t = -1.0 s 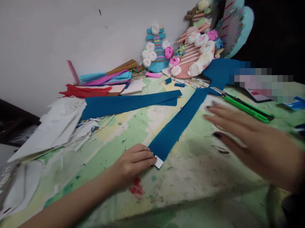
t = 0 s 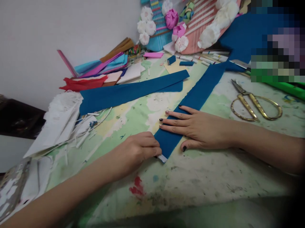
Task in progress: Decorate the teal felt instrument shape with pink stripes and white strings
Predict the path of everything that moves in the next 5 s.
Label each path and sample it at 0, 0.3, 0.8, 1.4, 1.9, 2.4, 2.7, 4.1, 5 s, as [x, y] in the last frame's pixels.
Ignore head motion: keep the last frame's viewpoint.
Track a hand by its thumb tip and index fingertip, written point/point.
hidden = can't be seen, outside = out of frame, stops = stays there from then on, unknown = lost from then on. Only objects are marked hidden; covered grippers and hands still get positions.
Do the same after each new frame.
teal crepe paper strip: [193, 103] [195, 100] [195, 101] [195, 99] [193, 103] [191, 105] [189, 107] [179, 120] [171, 127]
left hand: [158, 155]/[164, 157] [160, 151]/[165, 159] [165, 135]/[169, 140] [169, 149]/[172, 130] [166, 141]/[171, 135] [162, 143]/[161, 138] [159, 142]/[160, 137] [152, 174]/[159, 167] [154, 171]/[161, 163]

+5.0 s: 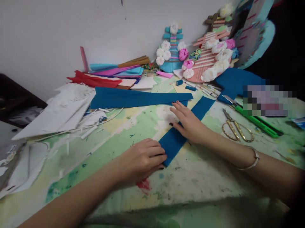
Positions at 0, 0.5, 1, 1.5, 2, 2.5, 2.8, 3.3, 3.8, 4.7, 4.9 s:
teal crepe paper strip: [180, 133] [178, 138] [179, 141] [178, 140] [193, 120] [190, 125] [190, 126] [189, 126] [184, 130] stops
left hand: [165, 166]/[170, 161] [162, 159]/[170, 159] [163, 161]/[172, 161] [161, 161]/[177, 166] [161, 157]/[171, 155] [162, 157]/[169, 156] [162, 157]/[168, 156] [162, 159]/[168, 156] [164, 153]/[171, 159] [163, 152]/[171, 159] [160, 150]/[171, 160]

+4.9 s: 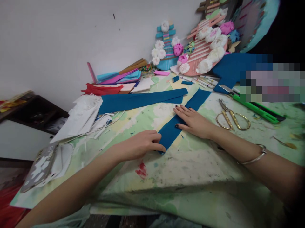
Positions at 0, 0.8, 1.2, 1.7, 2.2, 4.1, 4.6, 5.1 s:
teal crepe paper strip: [175, 125] [177, 124] [177, 124] [176, 123] [174, 124] [178, 119] [178, 119] [179, 116]
left hand: [153, 143]/[164, 151] [158, 137]/[166, 146] [163, 139]/[168, 145] [161, 145]/[163, 138] [175, 183]/[170, 143] [165, 188]/[166, 146] [166, 190]/[165, 146] [164, 187]/[164, 149]

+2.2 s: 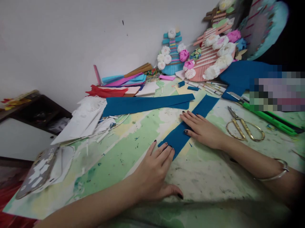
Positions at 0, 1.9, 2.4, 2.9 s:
teal crepe paper strip: [182, 131] [188, 126] [187, 126] [188, 123]
left hand: [185, 200]/[178, 152] [174, 205]/[173, 156] [175, 206]/[173, 155] [173, 203]/[171, 158]

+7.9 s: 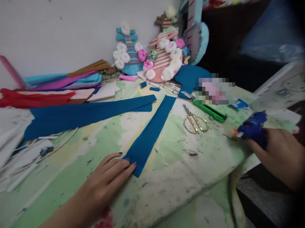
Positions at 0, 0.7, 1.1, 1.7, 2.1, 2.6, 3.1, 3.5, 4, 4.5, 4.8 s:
teal crepe paper strip: [152, 132] [152, 132] [146, 138] [149, 137] [149, 137] [150, 136] [150, 135] [150, 135] [149, 135] [150, 134] [151, 130]
blue hot glue gun: [254, 129] [257, 119] hidden hidden hidden hidden hidden hidden hidden hidden hidden
left hand: [119, 178]/[137, 168] [122, 178]/[137, 168] [124, 179]/[137, 167] [128, 168]/[138, 165] [130, 160]/[139, 163] [133, 159]/[139, 162] [139, 156]/[141, 163] [131, 157]/[142, 159] [130, 162]/[138, 159] [132, 159]/[138, 159] [120, 154]/[129, 153]
right hand: [247, 136]/[257, 135] [207, 127]/[206, 112] [145, 136]/[143, 118] unknown

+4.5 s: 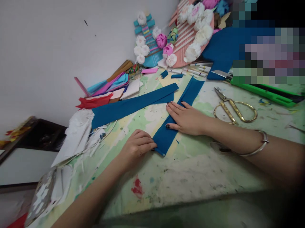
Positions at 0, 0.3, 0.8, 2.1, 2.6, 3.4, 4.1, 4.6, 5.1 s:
teal crepe paper strip: [171, 125] [169, 122] [166, 115] [156, 124] [159, 123] [159, 121] [157, 124] [157, 124] [161, 125]
left hand: [154, 147]/[159, 147] [143, 142]/[149, 141] [142, 146]/[146, 142] [144, 144]/[142, 138] [141, 139]/[142, 132] [134, 142]/[135, 141] [145, 148]/[149, 147] [143, 146]/[148, 146] [142, 151]/[148, 151]
right hand: [167, 126]/[165, 108] [172, 109]/[174, 115] [156, 153]/[168, 147] unknown

